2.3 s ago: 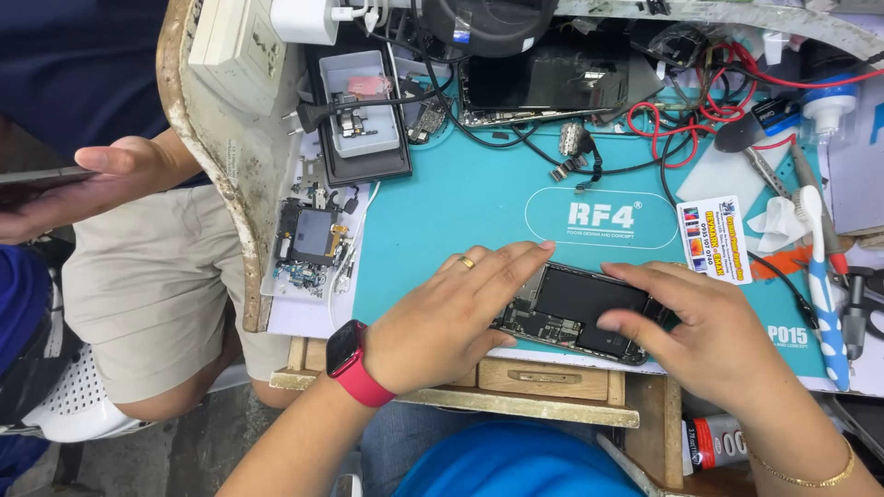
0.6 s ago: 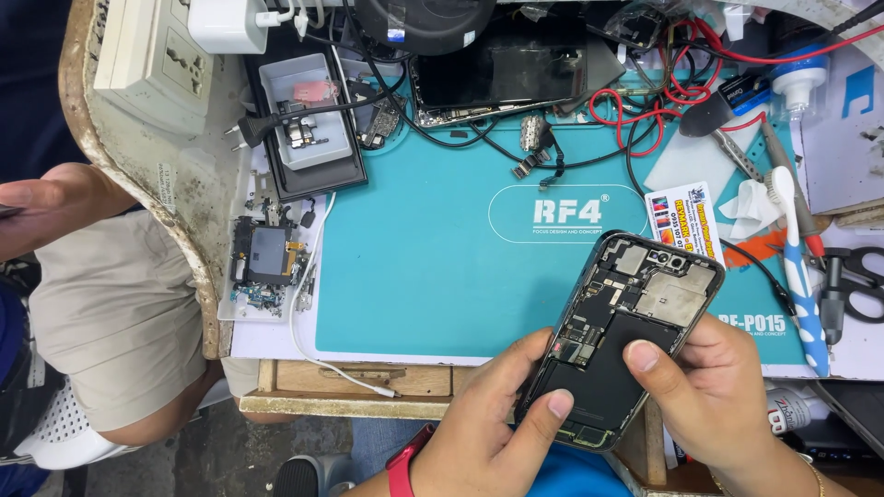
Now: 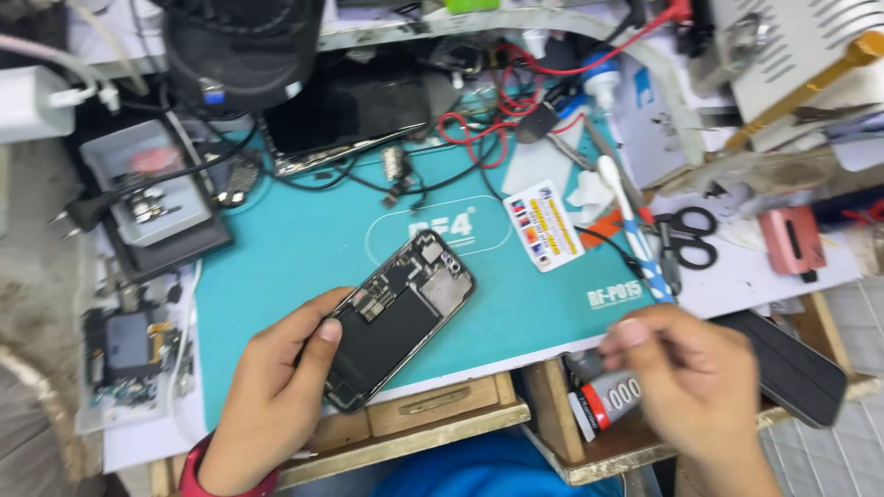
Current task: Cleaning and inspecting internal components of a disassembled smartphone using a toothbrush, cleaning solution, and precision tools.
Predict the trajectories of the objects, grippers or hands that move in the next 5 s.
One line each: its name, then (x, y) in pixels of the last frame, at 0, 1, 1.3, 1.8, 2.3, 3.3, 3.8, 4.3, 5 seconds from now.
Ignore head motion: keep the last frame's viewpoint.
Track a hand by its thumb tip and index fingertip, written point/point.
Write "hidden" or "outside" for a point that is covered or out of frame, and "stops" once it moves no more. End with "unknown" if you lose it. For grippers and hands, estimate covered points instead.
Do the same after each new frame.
opened smartphone with exposed battery: (394, 320) (430, 313) (427, 312) (426, 311) stops
blue and white toothbrush: (634, 229) (634, 229) (623, 233) (597, 319) (506, 408) (475, 417) (379, 407) (374, 412) (386, 420)
intact black smartphone: (787, 366) (787, 366) (787, 366) (787, 366) (787, 366) (787, 366) (758, 356) (729, 378) (707, 335)
B-7000 glue tube: (619, 396) (619, 396) (619, 396) (619, 396) (619, 396) (619, 396) (619, 396) (619, 396) (592, 406)
left hand: (333, 324)/(366, 294) (420, 360)/(402, 271) (424, 368)/(398, 275) (399, 343)/(386, 282) (512, 400)/(522, 388) (480, 418)/(489, 477) (374, 412)/(402, 467) (371, 410)/(403, 459) (382, 416)/(419, 444)
right hand: (624, 324)/(610, 345) (729, 267)/(734, 257) (631, 255)/(636, 224) (616, 341)/(578, 322) (532, 424)/(498, 368) (640, 290)/(633, 285) (748, 401)/(800, 328) (733, 432)/(744, 363) (579, 380)/(593, 355)

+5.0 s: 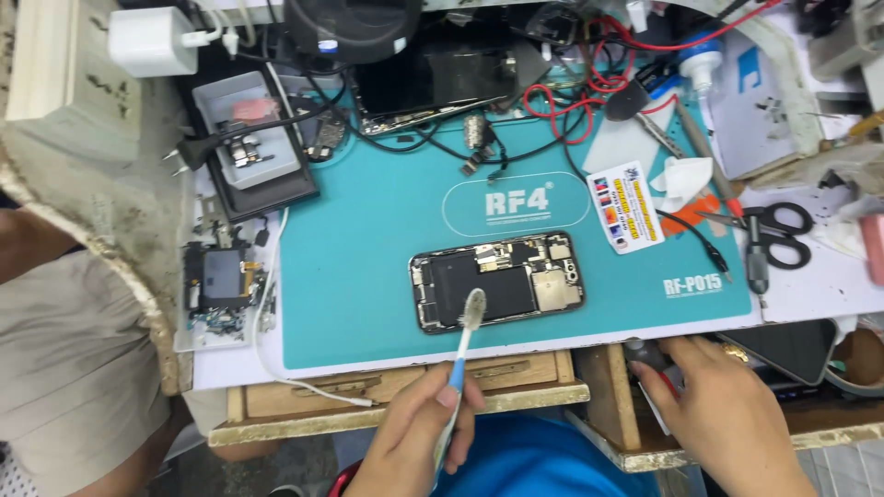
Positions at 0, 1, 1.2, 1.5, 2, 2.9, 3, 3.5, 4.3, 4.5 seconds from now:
blue and white toothbrush: (457, 377) (474, 399) (478, 401) (488, 410) (518, 418) (517, 417) (515, 416) (528, 433) (678, 283) (632, 230)
small translucent squeeze bottle: (644, 355) (644, 375) (647, 385) (653, 398) (688, 333) (686, 328) (682, 329) outside hidden hidden
B-7000 glue tube: (666, 393) (701, 386) stops
left hand: (456, 372)/(486, 405) (467, 405)/(494, 420) (473, 408)/(498, 426) (481, 414)/(508, 442) (514, 424)/(530, 465) (513, 423)/(529, 463) (513, 421)/(530, 461) (540, 423)/(558, 443) (569, 313)/(571, 278) (500, 306)/(496, 263)
right hand: (642, 371)/(658, 349) (642, 402)/(644, 366) (649, 407)/(644, 362) (657, 423)/(641, 384) (702, 346)/(691, 291) (708, 315)/(672, 300) (703, 314)/(671, 301) outside (674, 311)/(653, 278) (644, 238)/(613, 202)

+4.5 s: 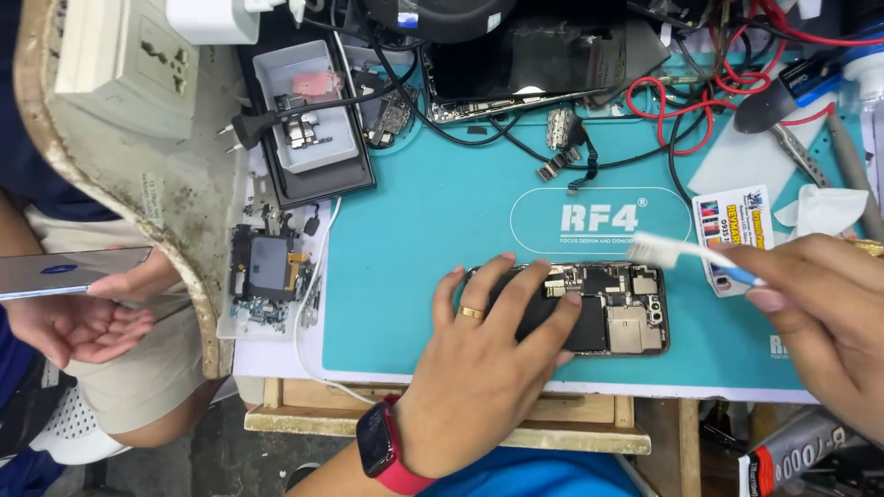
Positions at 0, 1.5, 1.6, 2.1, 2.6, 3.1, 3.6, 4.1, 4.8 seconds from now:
opened smartphone with exposed battery: (569, 309) (582, 300) (586, 302) (569, 303) (564, 320) stops
blue and white toothbrush: (739, 275) (773, 252) (768, 251) (826, 195) (793, 231) (757, 270) (787, 319) outside outside
colorful printed business card: (735, 235) (735, 235) (735, 235) (734, 237) (726, 226) (651, 326) (301, 280) outside outside
left hand: (567, 350)/(571, 303) (544, 317)/(591, 259) (541, 317)/(597, 257) (561, 320)/(587, 264) (622, 407)/(608, 314) (603, 347)/(607, 317) (226, 323)/(234, 298) (14, 350)/(3, 320) outside
right hand: (762, 295)/(724, 242) (800, 276)/(784, 231) (805, 280)/(782, 223) (752, 241)/(793, 189) (791, 200)/(777, 225) (706, 289)/(703, 287) (782, 204)/(763, 203) (830, 210)/(811, 201) outside/(814, 214)

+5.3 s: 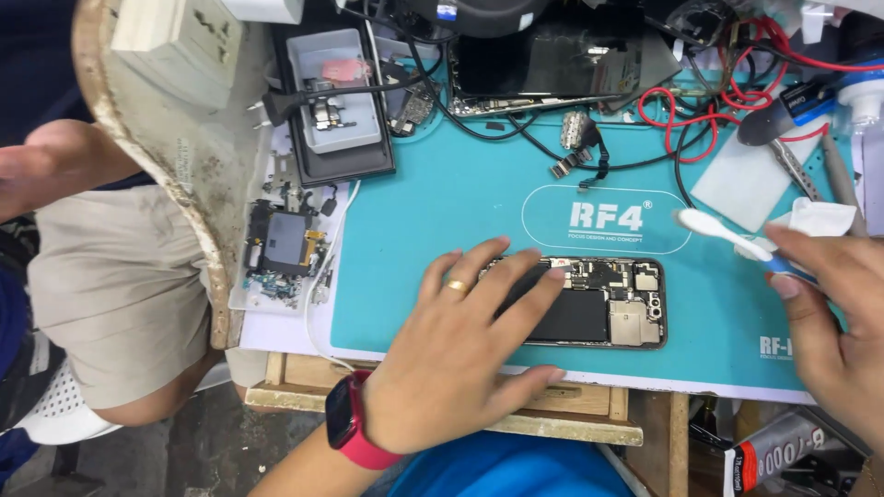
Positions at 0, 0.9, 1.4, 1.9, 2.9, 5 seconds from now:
blue and white toothbrush: (776, 262) (727, 257) (742, 263) (777, 246) (643, 243) (749, 244)
left hand: (558, 372)/(554, 277) (569, 341)/(568, 269) (573, 340)/(570, 262) (500, 354)/(452, 219) (495, 358)/(482, 238) (551, 367)/(570, 274)
right hand: (788, 273)/(772, 232) (771, 261)/(710, 254) (782, 270)/(725, 257) (767, 282)/(730, 259) (676, 243)/(636, 222) (772, 268)/(758, 223)

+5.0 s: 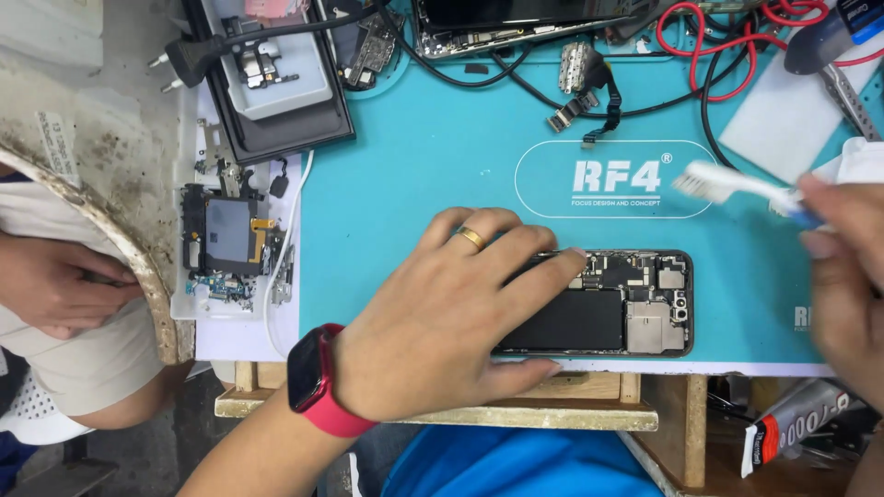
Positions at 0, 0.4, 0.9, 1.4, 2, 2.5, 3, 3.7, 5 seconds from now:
opened smartphone with exposed battery: (587, 304) (595, 302) (600, 290) (598, 291) (597, 293) (598, 292) (598, 297) (605, 296) (612, 301)
blue and white toothbrush: (790, 204) (745, 232) (721, 246) (723, 266) (767, 252) (686, 289) (790, 273) (813, 276) (825, 300)
left hand: (555, 372)/(576, 262) (563, 371)/(604, 268) (569, 346)/(572, 270) (565, 351)/(570, 268) (562, 352)/(577, 287) (562, 357)/(560, 289) (562, 355)/(594, 282) (557, 348)/(598, 281) (574, 350)/(588, 278)
right hand: (818, 233)/(803, 178) (769, 259)/(750, 219) (763, 268)/(722, 230) (737, 270)/(733, 261) (788, 241)/(786, 249) (735, 303)/(685, 269) (817, 274)/(806, 263) (823, 271)/(821, 270) (862, 304)/(833, 286)

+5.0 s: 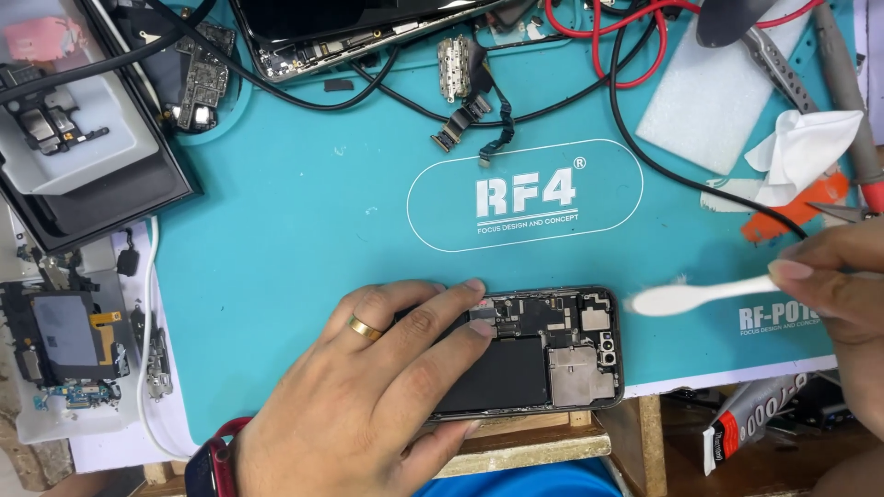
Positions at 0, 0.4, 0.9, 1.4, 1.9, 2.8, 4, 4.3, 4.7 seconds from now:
opened smartphone with exposed battery: (511, 353) (500, 336) (496, 336) (476, 347) (476, 347) (509, 342) (616, 304) (604, 318) (600, 320)
blue and white toothbrush: (767, 283) (783, 289) outside outside stops
perforated metal precision tool: (779, 72) (779, 72) (779, 72) (779, 72) (779, 72) (881, 64) (715, 294) (701, 312) (696, 307)
left hand: (476, 415)/(485, 325) (469, 395)/(467, 322) (477, 405)/(475, 305) (338, 429)/(332, 433) (327, 412)/(345, 400) (505, 409)/(518, 269) (582, 308)/(576, 260) (520, 289)/(484, 359) (511, 275)/(475, 355)
right hand: (805, 284)/(774, 266) (793, 268)/(793, 267) outside/(867, 119) outside outside outside (656, 307)/(680, 358) (641, 315)/(682, 371) (640, 314)/(676, 367)

